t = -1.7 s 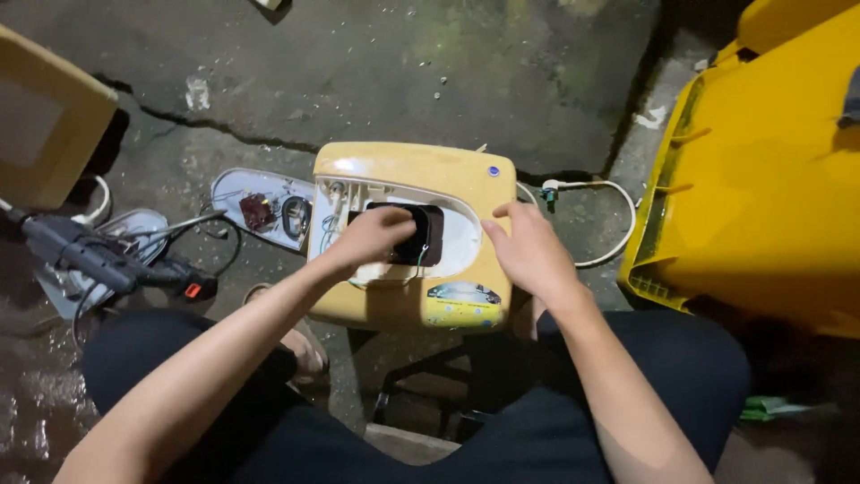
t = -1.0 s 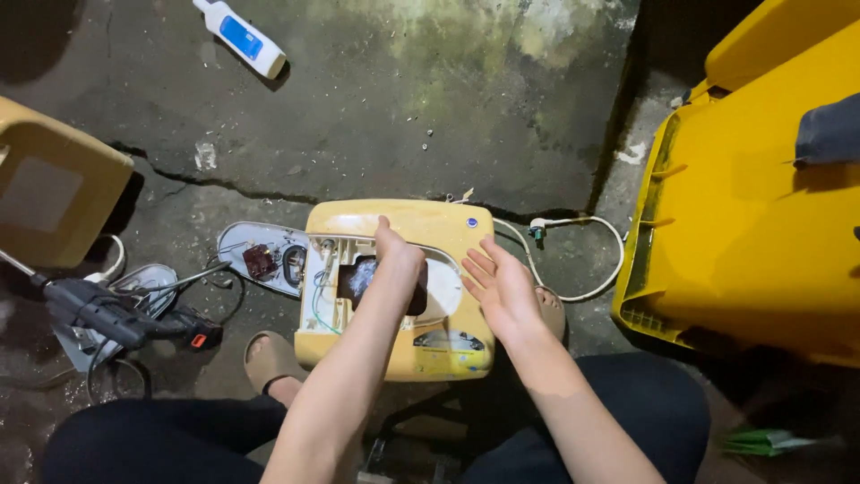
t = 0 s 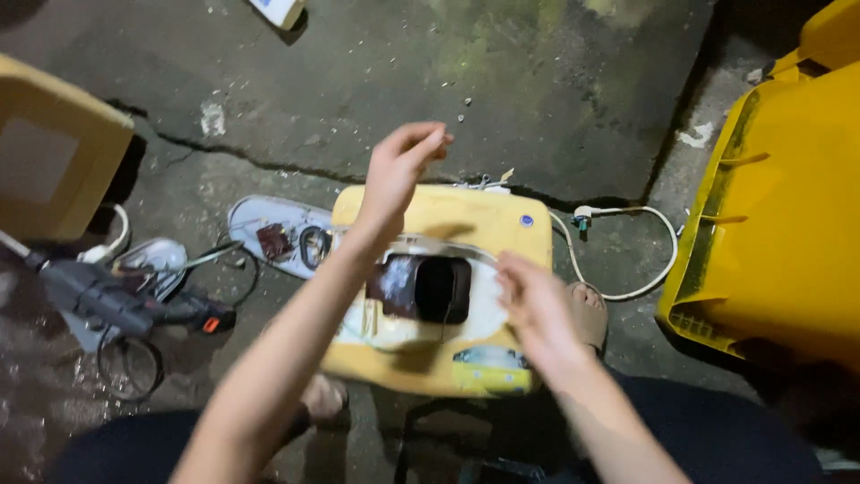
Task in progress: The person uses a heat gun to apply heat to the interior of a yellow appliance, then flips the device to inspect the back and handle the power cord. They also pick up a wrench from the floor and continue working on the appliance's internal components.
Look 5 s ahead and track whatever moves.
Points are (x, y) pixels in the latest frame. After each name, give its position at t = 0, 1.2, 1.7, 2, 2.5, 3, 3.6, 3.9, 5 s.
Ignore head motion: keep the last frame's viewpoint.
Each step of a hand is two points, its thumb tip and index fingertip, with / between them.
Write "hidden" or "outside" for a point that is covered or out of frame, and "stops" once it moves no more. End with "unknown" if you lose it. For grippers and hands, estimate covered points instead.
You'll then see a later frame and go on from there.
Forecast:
silver wrench: hidden (500, 175) (500, 175) (500, 175) (500, 175) (500, 175) hidden hidden (294, 295)
left hand: (446, 135)/(446, 138) (448, 113)/(449, 106) (376, 111)/(379, 108) (277, 238)/(275, 229) (305, 198)/(308, 175) (459, 198)/(452, 193) (464, 215)/(454, 212) (476, 213)/(466, 210) (271, 271)/(268, 276)
right hand: (503, 260)/(501, 248) (560, 296)/(564, 295) (437, 304)/(419, 295) (480, 282)/(463, 274) (549, 210)/(536, 207) (679, 136)/(662, 147) (666, 140)/(651, 146) (671, 136)/(656, 140) (655, 154)/(659, 147)

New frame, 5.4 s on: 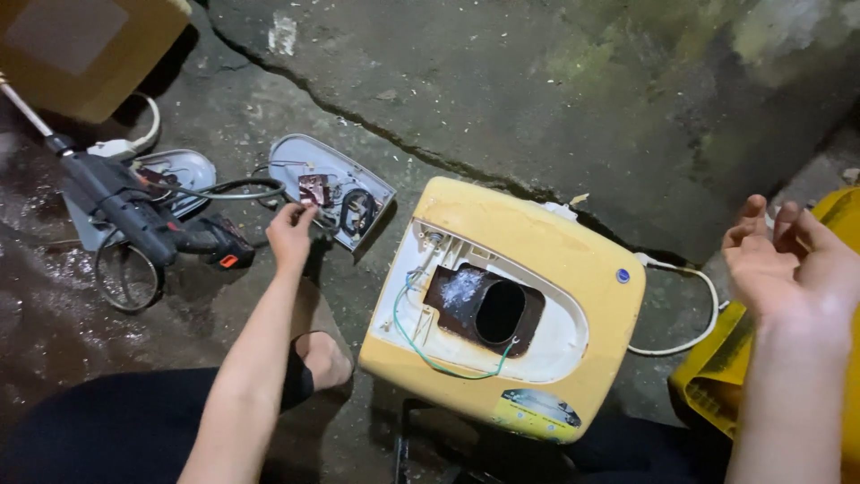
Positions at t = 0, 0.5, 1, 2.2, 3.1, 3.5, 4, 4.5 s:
yellow water heater: (503, 309) (503, 309) (503, 309) (482, 311) (545, 202) (548, 207) (541, 206) (562, 215)
silver wrench: (320, 225) (297, 221) stops
left hand: (312, 211)/(308, 207) (324, 179)/(320, 172) (428, 251)/(433, 247) (453, 231)/(422, 186) (479, 307)/(494, 230) (476, 310)/(495, 248) (473, 308)/(494, 248) (486, 304)/(504, 271)
right hand: (799, 221)/(799, 215) (825, 207)/(817, 204) (581, 254)/(552, 264) (573, 286)/(538, 270) (628, 219)/(598, 188) (594, 247)/(619, 215) (614, 236)/(607, 217) (668, 250)/(585, 227)

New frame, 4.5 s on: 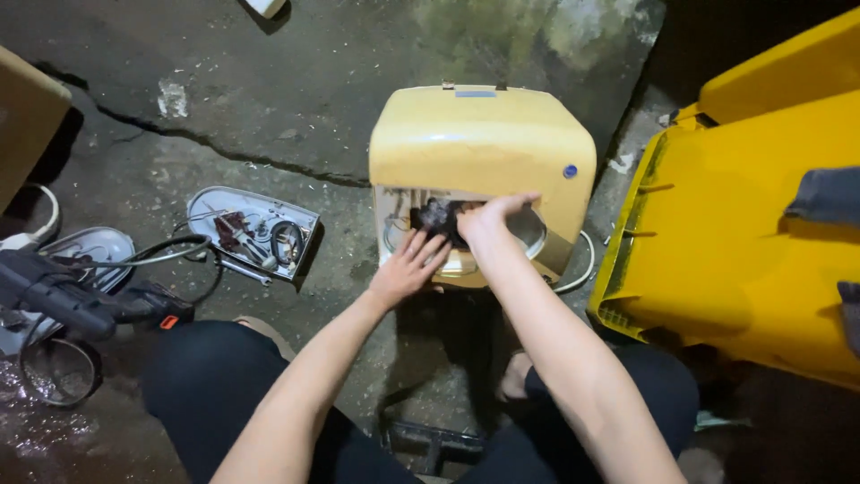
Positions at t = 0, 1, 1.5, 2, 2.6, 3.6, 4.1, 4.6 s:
yellow water heater: (480, 186) (495, 249) (505, 261) (486, 256) (480, 262) (514, 310) (511, 355) (482, 349)
left hand: (442, 282)/(449, 249) (381, 328)/(377, 302) (411, 253)/(393, 227) (440, 188)/(404, 179) (446, 167)/(424, 172) (471, 256)/(455, 232) (452, 344)/(442, 307) (397, 288)/(393, 294)
right hand: (551, 181)/(496, 195) (479, 330)/(469, 337) (605, 257)/(592, 262) (575, 202)/(574, 215) (566, 204)/(554, 224) (595, 281)/(596, 281) (595, 351)/(587, 355) (569, 319)/(559, 328)

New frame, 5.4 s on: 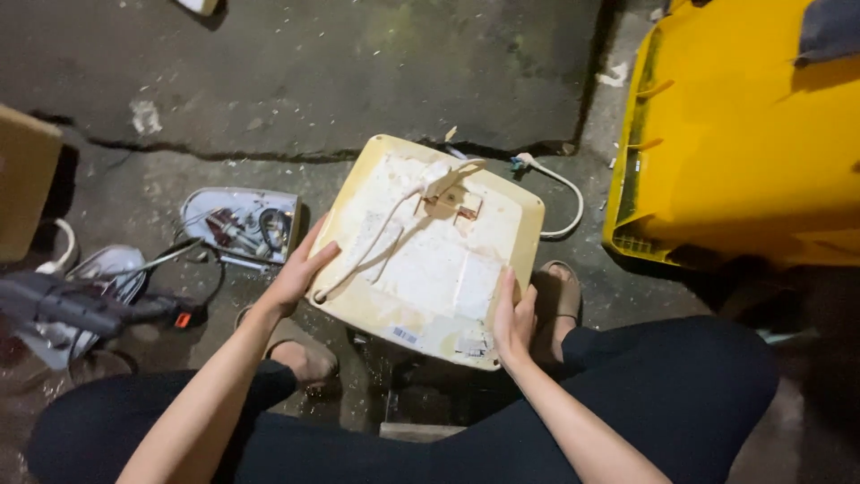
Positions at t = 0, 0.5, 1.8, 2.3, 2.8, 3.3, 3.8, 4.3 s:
yellow water heater: (427, 253) (431, 260) (416, 269) stops
white power cord with inline breaker: (446, 180) (446, 180) (430, 176) (465, 213) (497, 264) (479, 286) (457, 322) (455, 307)
left hand: (341, 245)/(327, 218) (355, 298)/(335, 272) (415, 213)/(393, 199) (408, 291)/(424, 239) (380, 343)/(404, 285) (355, 374)/(372, 356) (356, 367)/(366, 356) (361, 433)/(364, 336)
right hand: (509, 267)/(525, 284) (516, 248)/(527, 247) (509, 216)/(524, 207) (499, 207)/(486, 210) (466, 294)/(441, 239) (425, 324)/(396, 287) (394, 370)/(364, 356) (401, 343)/(379, 327)

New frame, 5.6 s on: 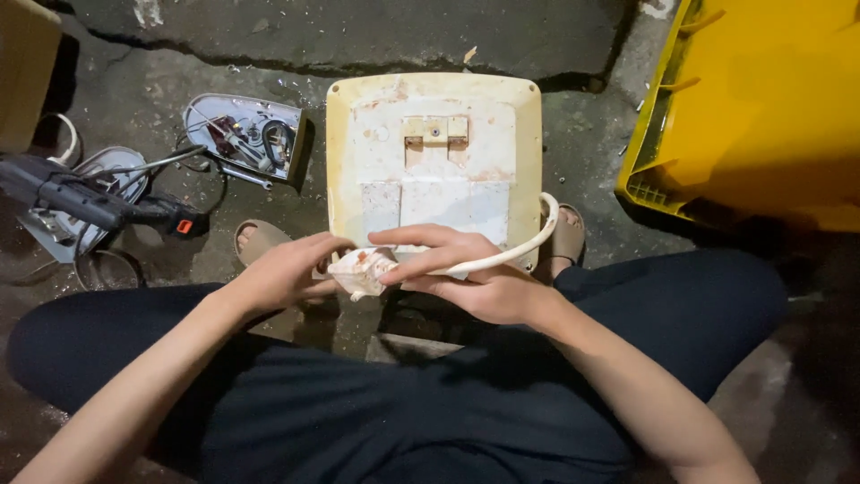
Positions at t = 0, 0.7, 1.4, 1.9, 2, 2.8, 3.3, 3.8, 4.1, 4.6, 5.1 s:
yellow water heater: (434, 177) (434, 177) (434, 177) (433, 185) (434, 181) (445, 194) (496, 183) (502, 181) (497, 186) (493, 123) (457, 15)
white power cord with inline breaker: (477, 265) (470, 281) (468, 229) (647, 38) stops
left hand: (339, 288)/(353, 248) (347, 281)/(358, 273) (357, 273)/(371, 245) (377, 222)/(323, 174) (381, 228)/(322, 171) (408, 250)/(365, 198) (446, 238)/(392, 179) (454, 249)/(387, 210) (450, 284)/(393, 235) (442, 190)/(391, 149) (466, 100)/(450, 44)
right hand: (407, 284)/(381, 283) (395, 310)/(376, 305) (412, 257)/(396, 243) (473, 192)/(483, 178) (482, 208)/(508, 169) (503, 257)/(548, 202) (546, 243)/(589, 191) (557, 236)/(604, 200) (617, 233)/(592, 253) (660, 153)/(629, 168) (600, 98)/(603, 96)

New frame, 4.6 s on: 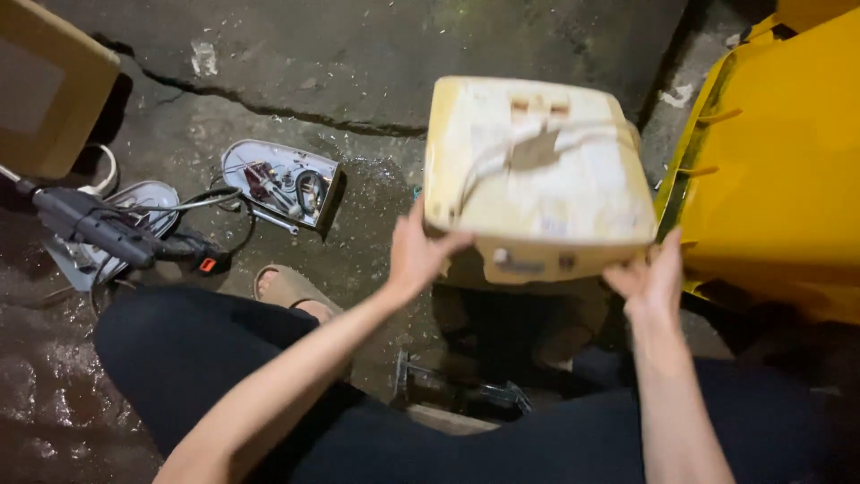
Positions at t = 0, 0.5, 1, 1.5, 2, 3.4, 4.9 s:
yellow water heater: (537, 181) (513, 85) (534, 89) (563, 61) (542, 103) (507, 223) (509, 171)
left hand: (486, 237)/(437, 194) (507, 159)/(502, 110) (492, 156)/(515, 144) (529, 135)/(551, 125) (487, 258)/(503, 203) (451, 195)/(426, 147) (444, 208)/(407, 219)
right hand: (684, 225)/(649, 235) (627, 170)/(626, 168) (596, 175)/(610, 181) (592, 186)/(588, 196) (571, 170)/(542, 156) (527, 177)/(522, 196) (593, 204)/(614, 213)

